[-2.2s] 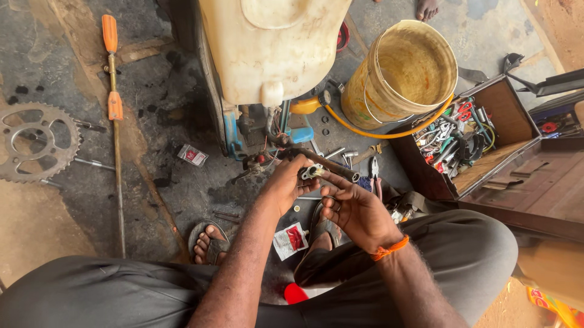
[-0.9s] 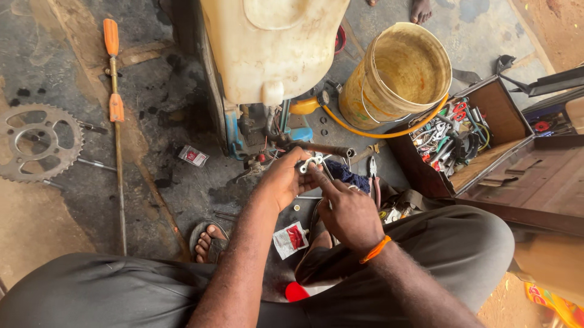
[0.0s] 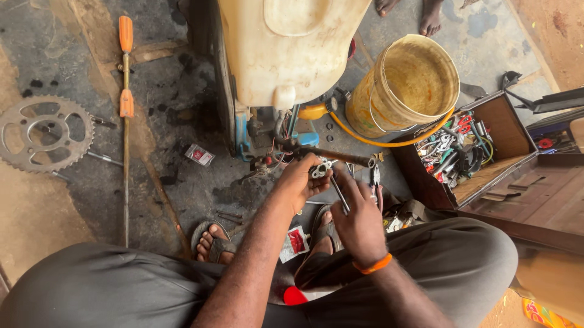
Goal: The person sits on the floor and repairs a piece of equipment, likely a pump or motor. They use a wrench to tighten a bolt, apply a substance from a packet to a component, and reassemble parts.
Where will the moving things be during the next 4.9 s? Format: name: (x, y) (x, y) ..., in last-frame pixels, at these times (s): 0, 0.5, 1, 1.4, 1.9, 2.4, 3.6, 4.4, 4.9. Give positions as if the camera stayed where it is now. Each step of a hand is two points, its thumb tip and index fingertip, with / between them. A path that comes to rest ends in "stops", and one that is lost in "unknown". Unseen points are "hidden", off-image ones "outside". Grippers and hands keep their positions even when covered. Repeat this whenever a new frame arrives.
metal pump assembly with tube and tan knob: (318, 162) (319, 157) (319, 152) (320, 152) (318, 156) (323, 146) (328, 147) (318, 148) (323, 152)
dark blue rag: (365, 184) (365, 184) (365, 184) (365, 184) (365, 184) (341, 163) (336, 169) (332, 164) (377, 180)
left hand: (319, 159)/(322, 165) (320, 156)/(323, 159) (320, 153)/(323, 155) (320, 152)/(321, 155) (318, 154)/(326, 160) (327, 143)/(333, 146) (327, 144)/(324, 144) (324, 150)/(321, 148) (325, 153)/(322, 153)
right hand: (334, 207)/(344, 165) (315, 210)/(327, 163) (317, 202)/(330, 154) (340, 199)/(343, 167) (351, 178)/(351, 163) (336, 169)/(344, 170) (322, 190)/(329, 189) (320, 192)/(328, 169) (372, 181)/(383, 177)

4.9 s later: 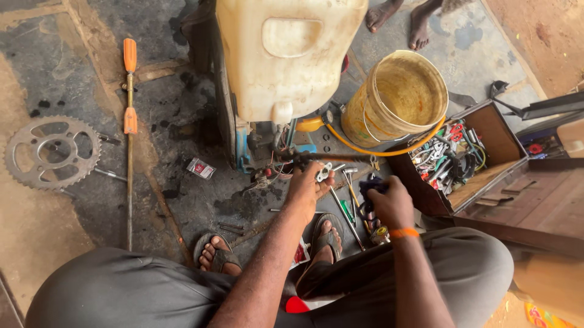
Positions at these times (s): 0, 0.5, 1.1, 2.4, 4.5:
metal pump assembly with tube and tan knob: (319, 164) (315, 168) (288, 165) (253, 151) (259, 157)
left hand: (321, 165)/(319, 165) (313, 167)/(316, 166) (288, 160)/(294, 162) (243, 161)/(242, 161) (271, 182)/(248, 160)
right hand: (368, 191)/(379, 187) (321, 188)/(323, 166) (294, 181)/(297, 165) (269, 147)/(240, 139) (264, 164)/(250, 161)

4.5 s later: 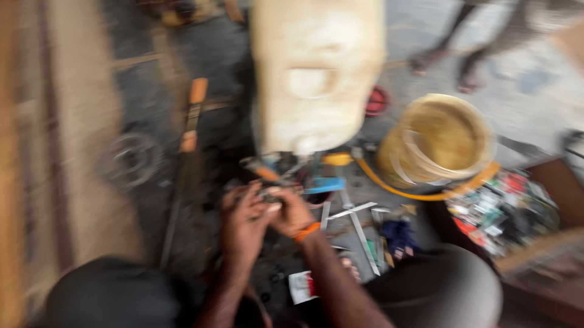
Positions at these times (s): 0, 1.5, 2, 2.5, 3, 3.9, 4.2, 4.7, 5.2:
metal pump assembly with tube and tan knob: (270, 184) (278, 181) (289, 175) (265, 193) (268, 202) (283, 208) (300, 207) (305, 205) (322, 200)
dark blue rag: (398, 235) (398, 235) (401, 240) (373, 253) (380, 265) (376, 252) stops
left hand: (275, 208)/(257, 185) (403, 254)/(407, 222) (389, 241)/(392, 237) (364, 252)/(363, 247) (360, 263)/(356, 259) (232, 231)/(280, 184) (253, 218)/(269, 179) (256, 201)/(285, 181) (291, 195)/(288, 193)
right hand: (275, 192)/(264, 187) (281, 184)/(264, 187) (293, 172)/(277, 175) (264, 196)/(254, 199) (264, 207)/(261, 209) (277, 217)/(277, 211) (288, 219)/(288, 214) (293, 219)/(294, 220) (318, 212)/(321, 210)

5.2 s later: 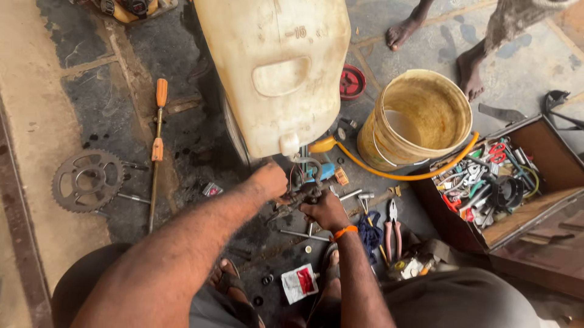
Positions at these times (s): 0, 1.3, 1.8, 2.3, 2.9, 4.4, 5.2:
metal pump assembly with tube and tan knob: (306, 193) (308, 184) (303, 189) (315, 179) (311, 176) (301, 183) (289, 185)
left hand: (274, 191)/(271, 189) (274, 188)/(266, 183) (288, 180)/(290, 187) (286, 175)/(288, 178) (292, 192)/(292, 181) (301, 194)/(286, 181) (275, 191)/(273, 191)
right hand: (303, 207)/(306, 204) (298, 192)/(311, 182) (297, 193)/(307, 184) (300, 188)/(309, 175) (302, 178)/(310, 167) (296, 196)/(297, 180) (298, 190)/(286, 172)

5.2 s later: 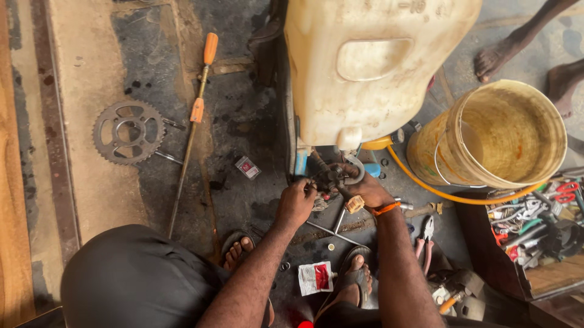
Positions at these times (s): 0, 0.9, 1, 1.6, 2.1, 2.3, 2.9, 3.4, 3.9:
metal pump assembly with tube and tan knob: (330, 183) (323, 171) (323, 171) (322, 169) (322, 163) (319, 161) (320, 159) stops
left hand: (315, 185)/(311, 185) (308, 183)/(315, 173) (309, 184)/(314, 173) (318, 190)/(306, 163) (318, 179)/(310, 163) (314, 177)/(304, 162) (326, 167)/(309, 161) (323, 159)/(313, 159) (326, 158)/(312, 154)
right hand: (340, 192)/(330, 168) (321, 168)/(322, 151) (322, 166)/(322, 152) (322, 160)/(325, 150) (317, 163)/(311, 157) (313, 159)/(308, 154) (314, 153)/(307, 152) (321, 145)/(314, 143) (319, 149)/(311, 145)

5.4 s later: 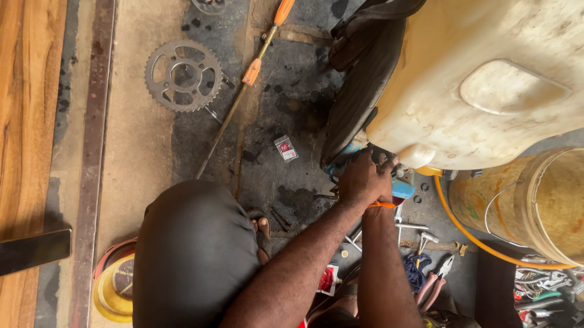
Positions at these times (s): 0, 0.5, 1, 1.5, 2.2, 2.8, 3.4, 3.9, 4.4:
metal pump assembly with tube and tan knob: (381, 159) (376, 158) (375, 158) (376, 159) (381, 160) (379, 155) (374, 161) (365, 169) (365, 169)
dark blue rag: (415, 271) (415, 271) (415, 271) (415, 271) (415, 271) (415, 271) (415, 271) (407, 272) (394, 214)
left hand: (399, 159)/(368, 151) (391, 158)/(373, 148) (387, 163)/(369, 154) (392, 160)/(367, 153) (397, 165)/(375, 154) (396, 159)/(380, 155) (393, 161)/(382, 165) (357, 179)/(349, 195) (387, 196)/(395, 210)
right hand: (350, 170)/(358, 165) (368, 152)/(363, 144) (380, 149)/(366, 139) (379, 147)/(360, 143) (372, 158)/(354, 153) (382, 145)/(357, 138) (359, 164)/(357, 156) (389, 262)/(420, 267) (393, 215)/(394, 199)

